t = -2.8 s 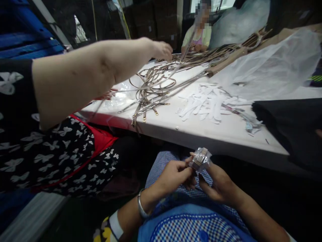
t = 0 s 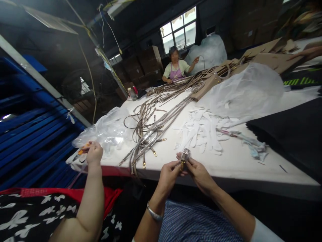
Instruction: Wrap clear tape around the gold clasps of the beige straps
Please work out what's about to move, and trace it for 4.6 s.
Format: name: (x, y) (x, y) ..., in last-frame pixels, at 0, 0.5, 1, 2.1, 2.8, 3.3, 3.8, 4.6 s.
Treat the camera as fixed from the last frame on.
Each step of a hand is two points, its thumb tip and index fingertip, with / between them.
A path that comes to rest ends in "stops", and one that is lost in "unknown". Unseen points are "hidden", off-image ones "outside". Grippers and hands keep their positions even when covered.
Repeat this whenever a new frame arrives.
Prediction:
coiled strap in clear plastic: (185, 159) (185, 157) (192, 159) (194, 159) (194, 159) (193, 159) (193, 159) (193, 155)
white paper strip: hidden hidden hidden hidden hidden hidden (203, 125) (204, 167)
left hand: (186, 163)/(188, 163) (184, 164)/(187, 160) (190, 169)/(195, 162) (192, 170)/(198, 160) (192, 171)/(198, 161) (192, 170)/(198, 161) (193, 170)/(198, 161) (195, 164)/(194, 160)
right hand: (185, 161)/(179, 154) (188, 164)/(185, 162) (195, 178)/(190, 175) (185, 136)/(191, 131) (199, 129)/(201, 129) (203, 136)/(202, 132) (211, 128)/(206, 128) (210, 167)/(206, 165)

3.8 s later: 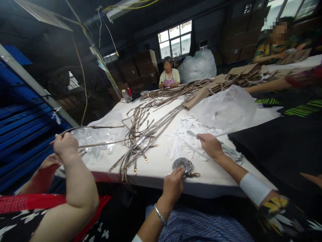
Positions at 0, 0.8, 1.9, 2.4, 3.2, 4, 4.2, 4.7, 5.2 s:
coiled strap in clear plastic: (182, 166) (182, 162) (178, 161) (184, 161) (187, 161) stops
white paper strip: (193, 134) (192, 174) (187, 169) (190, 180) (194, 185) (195, 179) (192, 170) (190, 171) (188, 170)
left hand: (182, 176)/(187, 168) (184, 171)/(183, 167) (176, 167)/(176, 167) (183, 170)/(182, 166) (186, 169)/(184, 161) (188, 174)/(189, 168) (188, 174)/(188, 167) (187, 175)/(187, 165) (187, 174)/(186, 166)
right hand: (199, 138)/(195, 137) (197, 174)/(194, 171) (190, 169)/(186, 169) (183, 170)/(180, 164) (188, 169)/(185, 163) (198, 180)/(191, 174) (196, 175)/(189, 172) (192, 171)/(190, 175) (189, 168)/(189, 174)

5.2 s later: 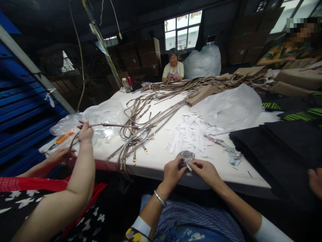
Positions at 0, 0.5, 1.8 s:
white paper strip: (188, 165) (188, 158) (186, 154)
right hand: (190, 163)/(189, 168) (189, 162)/(191, 162) (184, 153)/(184, 155)

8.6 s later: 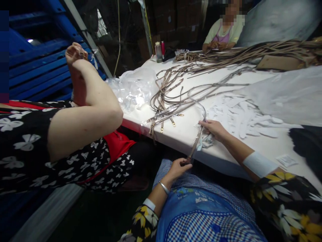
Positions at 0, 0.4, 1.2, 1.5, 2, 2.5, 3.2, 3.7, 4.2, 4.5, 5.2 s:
thread snips with cloth-wrapped handle: (206, 130) (214, 146) (193, 180) (193, 181) (191, 180) (191, 181) (190, 179) (188, 178) (185, 178) (183, 178) (181, 174)
beige strap in clear sleeve: (200, 104) (194, 105) (190, 105) (189, 105) (189, 105) (189, 105) (189, 105) (189, 105) (189, 106) (189, 106) (188, 99)
left hand: (193, 165)/(190, 163) (187, 165)/(188, 165) (183, 175)/(179, 167) (181, 175)/(178, 167) (181, 175)/(174, 163) (178, 173)/(172, 162) (178, 172)/(171, 161) (178, 173)/(171, 160) (177, 176)/(169, 161) (178, 178)/(169, 161) (158, 155)/(161, 154)
right hand: (197, 122)/(203, 126) (211, 143)/(208, 148) (189, 175)/(188, 184) (190, 176)/(190, 185) (187, 176)/(189, 186) (188, 175)/(188, 186) (187, 174)/(188, 185) (186, 173)/(185, 185) (182, 174)/(184, 184) (179, 174)/(181, 184) (180, 170)/(181, 181)

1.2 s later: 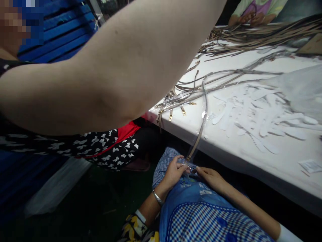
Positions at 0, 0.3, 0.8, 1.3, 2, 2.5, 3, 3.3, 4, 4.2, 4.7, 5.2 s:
thread snips with cloth-wrapped handle: (198, 171) (198, 173) (196, 171) (196, 172) (195, 170) (193, 169) (190, 169) (188, 168) (187, 164) (186, 153) (184, 134) (180, 131)
beige strap in clear sleeve: (205, 93) (205, 93) (205, 92) (205, 93) (205, 92) (205, 92) (205, 94) (204, 94) (205, 86) stops
beige strap in clear sleeve: hidden hidden (232, 77) (232, 77) (232, 77) (232, 77) (232, 77) (232, 77) (232, 77) (234, 73) (241, 70) (239, 69)
left hand: (189, 166)/(185, 158) (187, 165)/(184, 157) (186, 165)/(180, 153) (184, 163)/(178, 151) (184, 163)/(177, 150) (184, 163)/(177, 150) (183, 166)/(175, 151) (183, 168)/(175, 150) (165, 144)/(167, 143) (172, 127)/(168, 122) (174, 124)/(172, 122) (173, 121)/(173, 124)
right hand: (195, 167)/(192, 174) (196, 168)/(194, 175) (193, 167)/(192, 177) (194, 167)/(192, 176) (193, 165)/(191, 174) (192, 164)/(189, 175) (188, 165)/(187, 174) (185, 165)/(184, 173) (187, 160)/(186, 171) (188, 151)/(184, 159) (184, 129)/(179, 136) (179, 124)/(175, 133)

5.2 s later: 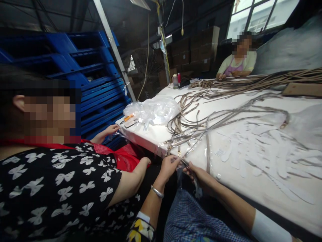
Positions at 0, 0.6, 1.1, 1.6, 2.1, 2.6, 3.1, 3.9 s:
thread snips with cloth-wrapped handle: (189, 169) (186, 166) (185, 165) (184, 165) (185, 166) (182, 166) (180, 169) (168, 154)
beige strap in clear sleeve: (228, 116) (228, 116) (227, 115) (226, 115) (221, 115) (220, 114) (219, 117) (219, 117)
left hand: (182, 158)/(181, 160) (181, 157)/(181, 163) (182, 159)/(182, 166) (180, 159)/(181, 166) (178, 160)/(180, 165) (177, 160)/(179, 166) (156, 139)/(159, 142) (162, 143)/(162, 146)
right hand: (187, 160)/(184, 171) (184, 158)/(184, 169) (184, 160)/(184, 168) (183, 160)/(182, 169) (182, 161)/(182, 168) (179, 159)/(178, 167) (179, 163)/(177, 172) (166, 149)/(165, 153)

